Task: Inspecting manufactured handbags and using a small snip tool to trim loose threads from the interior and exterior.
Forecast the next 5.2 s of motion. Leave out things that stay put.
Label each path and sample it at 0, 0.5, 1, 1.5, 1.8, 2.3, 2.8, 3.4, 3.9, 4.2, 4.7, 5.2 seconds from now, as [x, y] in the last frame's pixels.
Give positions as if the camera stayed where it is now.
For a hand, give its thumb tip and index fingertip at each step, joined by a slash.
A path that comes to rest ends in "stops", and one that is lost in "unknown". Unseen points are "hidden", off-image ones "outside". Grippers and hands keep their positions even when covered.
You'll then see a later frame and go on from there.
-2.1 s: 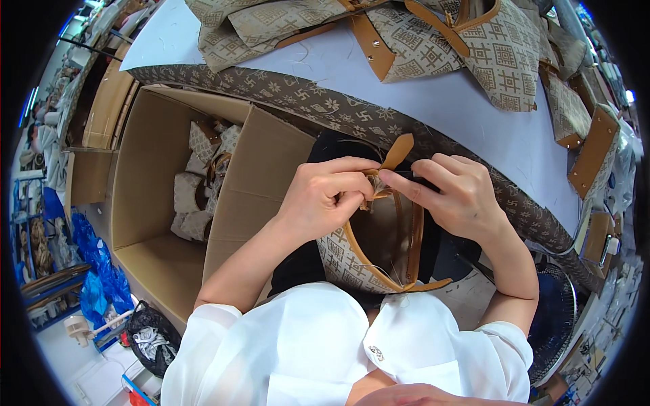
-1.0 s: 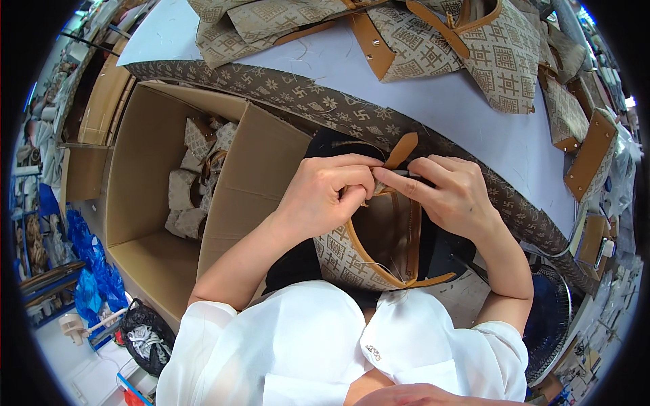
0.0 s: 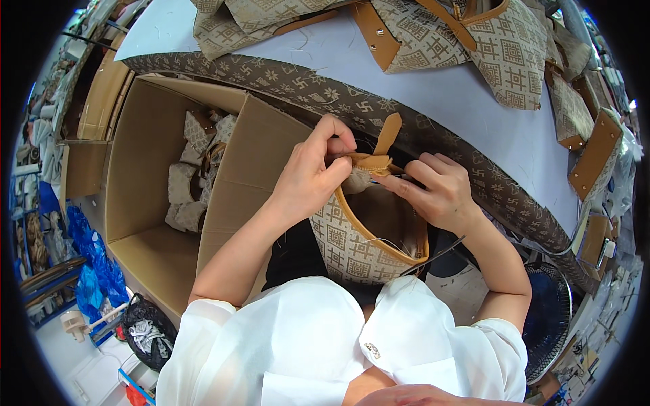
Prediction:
beige patterned handbag with tan trim: [366, 228] [366, 226] [362, 224] [357, 224] [354, 220] [334, 151] [349, 231] [340, 240] [338, 237] stops
small black thread snips: [404, 176] [405, 173] [423, 171] [380, 190] [426, 182] [433, 195] [439, 206] [430, 199] [422, 191] stops
left hand: [344, 162]/[344, 145] [343, 160]/[345, 144] [343, 155]/[343, 138] [343, 149]/[341, 131] [342, 151]/[339, 133] [285, 151]/[275, 136] [387, 192]/[417, 174] [373, 175]/[399, 159] [376, 173]/[394, 152] [371, 172]/[393, 150] [368, 171]/[394, 147] [364, 172]/[393, 146]
right hand: [400, 188]/[380, 176] [398, 184]/[379, 172] [396, 183]/[389, 155] [398, 185]/[385, 175] [394, 192]/[402, 185] [391, 246]/[386, 244] [428, 206]/[412, 208] [413, 209]/[401, 182] [408, 200]/[391, 179] [421, 199]/[407, 180] [410, 214]/[398, 187] [401, 190]/[399, 183]

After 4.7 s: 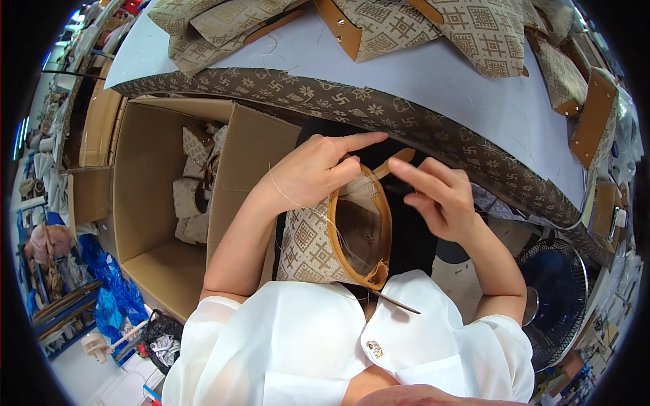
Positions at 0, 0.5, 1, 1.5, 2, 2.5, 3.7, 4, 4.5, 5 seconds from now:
beige patterned handbag with tan trim: [330, 231] [331, 231] [330, 228] [314, 226] hidden hidden hidden hidden hidden hidden
beige patterned handbag with tan trim: [596, 120] [596, 120] [596, 120] [596, 120] [586, 111] [591, 133] [344, 214] [351, 215] [351, 212] [330, 156]
small black thread snips: [412, 176] [412, 176] [387, 188] [478, 196] [610, 181] [632, 203] [451, 193] [397, 159] [396, 148] [498, 214]
left hand: [352, 164]/[377, 136] [349, 165]/[378, 135] [353, 160]/[376, 131] [313, 177]/[334, 156] unknown
right hand: [402, 202]/[382, 175] [391, 178]/[385, 171] [371, 189]/[377, 173] [450, 200]/[448, 209] [615, 161]/[605, 161] [627, 171]/[625, 162] [437, 177]/[444, 160] [399, 170]/[356, 156] [406, 161]/[361, 147] [447, 210]/[442, 162]

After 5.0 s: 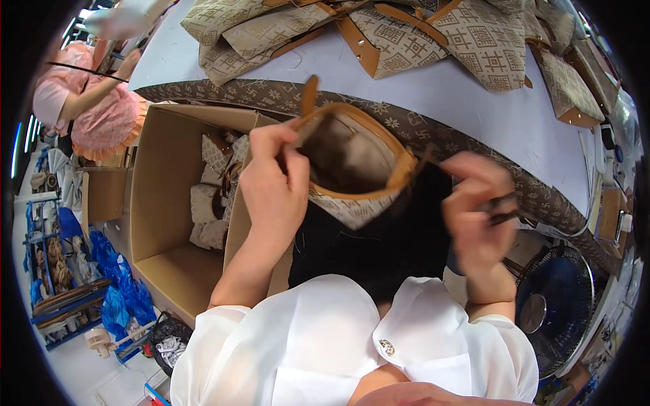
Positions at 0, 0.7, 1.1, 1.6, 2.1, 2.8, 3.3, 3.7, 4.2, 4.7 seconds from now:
beige patterned handbag with tan trim: [350, 164] [355, 223] [340, 239] [340, 242] [341, 242] [339, 243] [339, 242] [342, 240] [341, 229] [384, 212]
small black thread snips: [500, 210] [425, 204] [420, 221] [419, 184] [427, 185] [435, 170] [417, 196] [391, 217] [512, 163] [577, 142]
left hand: [298, 151]/[293, 137] [363, 172]/[390, 145] [344, 172]/[367, 180] [354, 184]/[361, 193] [349, 178]/[359, 191] [346, 172]/[355, 175] [344, 174]/[354, 172] [343, 166]/[351, 170] [334, 169]/[345, 180] [381, 180]/[418, 147]
right hand: [455, 208]/[450, 166] [395, 205]/[400, 206] [393, 214]/[389, 187] [418, 196]/[385, 170] [427, 199]/[391, 178] [420, 187]/[412, 164] [380, 199]/[379, 184] [399, 207]/[384, 198] [490, 160]/[479, 173] [430, 192]/[466, 196]

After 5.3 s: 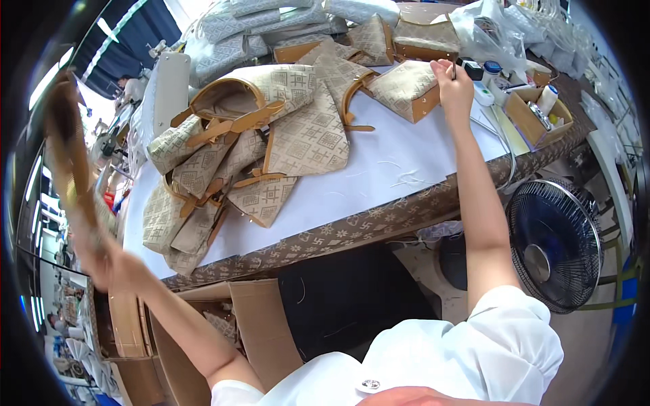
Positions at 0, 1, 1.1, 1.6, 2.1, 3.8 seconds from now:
beige patterned handbag with tan trim: [406, 89] [318, 225] [310, 265] [318, 323] [326, 327] [334, 325]
small black thread snips: [454, 71] [431, 259] [424, 266] [382, 273] [342, 278] hidden
left hand: [99, 222]/[81, 224] [233, 256]/[206, 237] [218, 273]/[206, 256] [279, 307]/[266, 287] [284, 303]/[291, 296] unknown
right hand: [434, 61]/[437, 69] [400, 238]/[402, 231] [398, 256]/[401, 259] [322, 316]/[346, 305] [331, 306]/[329, 293] [330, 267]/[308, 272]

